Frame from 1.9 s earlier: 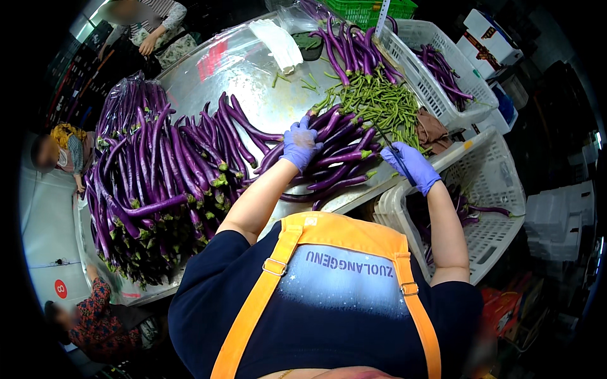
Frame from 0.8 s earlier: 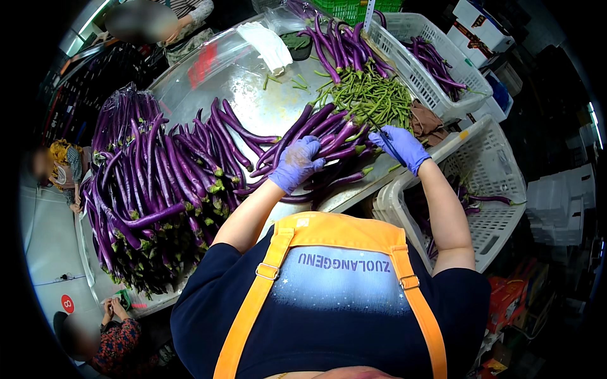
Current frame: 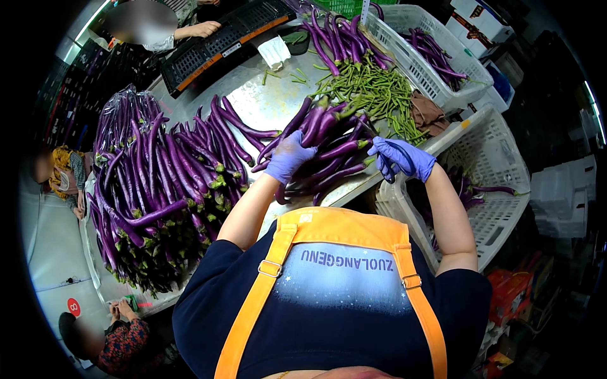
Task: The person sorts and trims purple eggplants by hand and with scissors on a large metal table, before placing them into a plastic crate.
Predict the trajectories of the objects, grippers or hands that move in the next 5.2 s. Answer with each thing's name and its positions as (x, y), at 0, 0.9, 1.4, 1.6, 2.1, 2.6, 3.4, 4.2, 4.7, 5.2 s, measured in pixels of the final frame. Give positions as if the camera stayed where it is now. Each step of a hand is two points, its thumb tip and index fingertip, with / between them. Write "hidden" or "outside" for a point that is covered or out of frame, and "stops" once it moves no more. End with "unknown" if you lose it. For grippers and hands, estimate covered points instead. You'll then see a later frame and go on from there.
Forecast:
dark-handled scissors: (389, 152) (403, 132) (393, 144) (387, 142) (383, 129) (381, 132) (392, 135) (381, 130) (385, 133) (392, 131)
left hand: (316, 150)/(305, 141) (335, 164)/(322, 159) (304, 136)/(295, 128) (306, 131)/(299, 128) (302, 142)/(303, 155) (306, 157)/(304, 169) (294, 143)/(290, 111) (305, 167)/(314, 146) (304, 167)/(314, 146) (303, 159)/(315, 139)
right hand: (376, 140)/(371, 155) (396, 114)/(389, 129) (384, 131)/(380, 142) (380, 135)/(376, 146) (375, 119)/(368, 130) (373, 117)/(368, 136) (378, 131)/(379, 133) (369, 134)/(370, 137) (372, 133)/(372, 140) (380, 126)/(379, 135)

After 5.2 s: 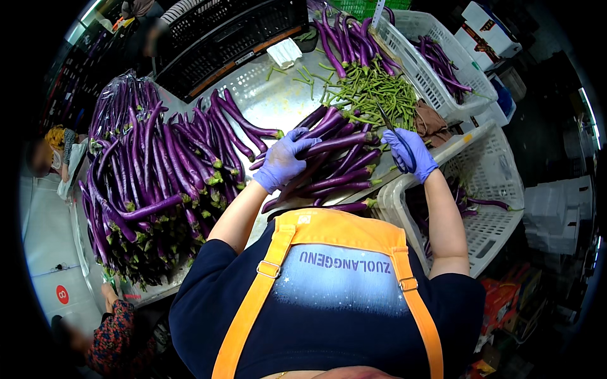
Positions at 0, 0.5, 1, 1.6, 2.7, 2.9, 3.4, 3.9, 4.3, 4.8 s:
dark-handled scissors: (396, 140) (377, 144) (382, 145) (387, 148) (370, 126) (376, 130) (359, 112) (352, 112) stops
left hand: (304, 160)/(318, 141) (308, 153)/(317, 138) (307, 162)/(312, 145) (332, 140)/(320, 114) (320, 114)/(308, 114) (321, 117)/(312, 121) (317, 116)/(310, 115) (318, 122)/(312, 118) stops
right hand: (385, 134)/(383, 143) (379, 119)/(358, 148) (380, 123)/(371, 145) (374, 141)/(377, 153) (358, 127)/(367, 126) (364, 128)/(379, 130) (350, 119)/(363, 115) (341, 117)/(350, 113) (341, 117)/(350, 112) (346, 120)/(359, 116)

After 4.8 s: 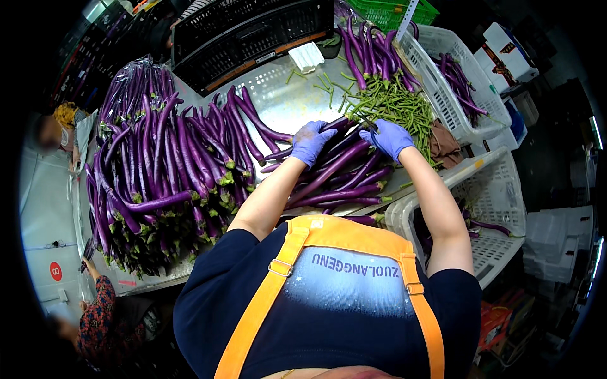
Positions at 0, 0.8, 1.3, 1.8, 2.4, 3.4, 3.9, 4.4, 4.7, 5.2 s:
dark-handled scissors: (371, 127) (398, 134) (415, 148) (406, 154) (404, 145) (428, 166) (413, 173) (407, 169) (413, 167) (418, 164)
left hand: (334, 132)/(327, 128) (333, 131)/(319, 116) (372, 176)/(369, 150) (372, 165)/(363, 149) (364, 164)/(360, 143) (370, 167)/(367, 161) (369, 165)/(367, 157) (371, 168)/(369, 159) (372, 173)/(365, 164) (363, 177)/(357, 173)
right hand: (362, 134)/(375, 131) (383, 125)/(396, 132) (399, 140)/(411, 150) (391, 151)/(404, 158) (392, 141)/(404, 147) (422, 151)/(413, 167) (401, 163)/(405, 184) (396, 154)/(396, 178) (399, 154)/(403, 172) (410, 151)/(404, 165)

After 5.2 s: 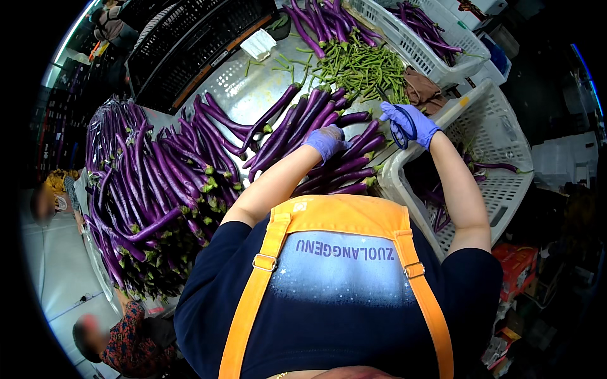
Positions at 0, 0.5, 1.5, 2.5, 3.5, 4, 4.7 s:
dark-handled scissors: (396, 116) (380, 113) (371, 121) (399, 116) (382, 121) (381, 114) (371, 111)
left hand: (346, 144)/(340, 142) (342, 155)/(335, 144) (340, 125)/(330, 113) (332, 139)/(325, 128) (332, 117)/(322, 114) (334, 119)/(326, 114) (338, 110)/(320, 100)
right hand: (383, 105)/(383, 120) (365, 106)/(367, 122) (355, 110)/(358, 129) (393, 96)/(383, 110) (369, 117)/(375, 128) (364, 106)/(372, 119) (356, 109)/(365, 122)

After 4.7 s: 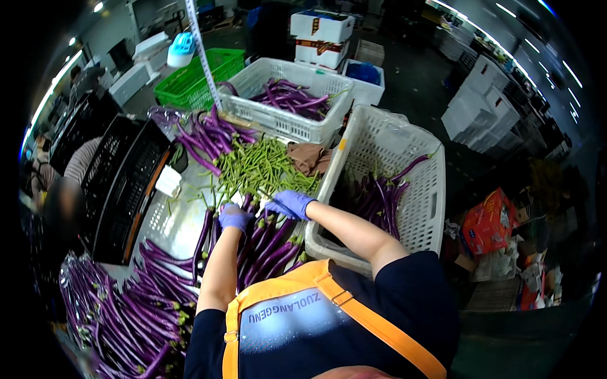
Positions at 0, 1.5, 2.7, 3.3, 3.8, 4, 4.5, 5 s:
dark-handled scissors: (277, 202) (280, 203) (295, 189) hidden hidden hidden hidden hidden
bunch of long purple eggplants: (256, 242) (251, 251) (243, 253) (233, 259) (239, 263) stops
left hand: (254, 213)/(237, 211) (252, 218)/(250, 216) (264, 285)/(253, 272) (259, 279)/(250, 263) (258, 283)/(265, 284) (252, 281)/(260, 279) (255, 279)/(262, 276) (256, 278)/(263, 277)
right hand: (264, 207)/(277, 212) (270, 209)/(276, 210) (292, 190)/(297, 182) (249, 229)/(248, 222) (206, 247)/(204, 229) (224, 250)/(218, 233) (231, 238)/(221, 237) (230, 238)/(221, 237)

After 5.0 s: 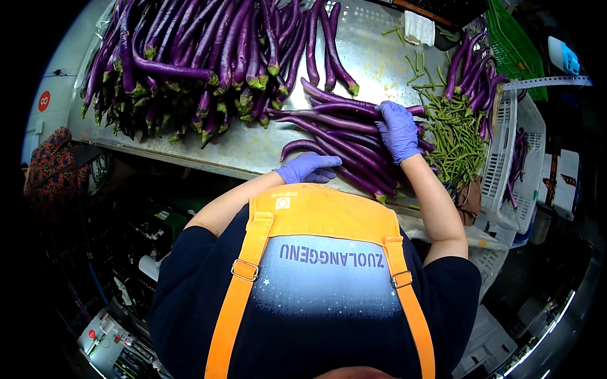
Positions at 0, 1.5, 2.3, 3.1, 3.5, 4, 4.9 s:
bunch of long purple eggplants: (356, 138) (360, 135) (411, 113) (403, 33) hidden (92, 32) (97, 46)
left hand: (338, 161)/(339, 165) (352, 131)/(366, 127) (410, 151)/(416, 90) unknown
right hand: (380, 121)/(380, 110) (373, 144)/(359, 118) (401, 153)/(399, 113) (450, 35)/outside unknown

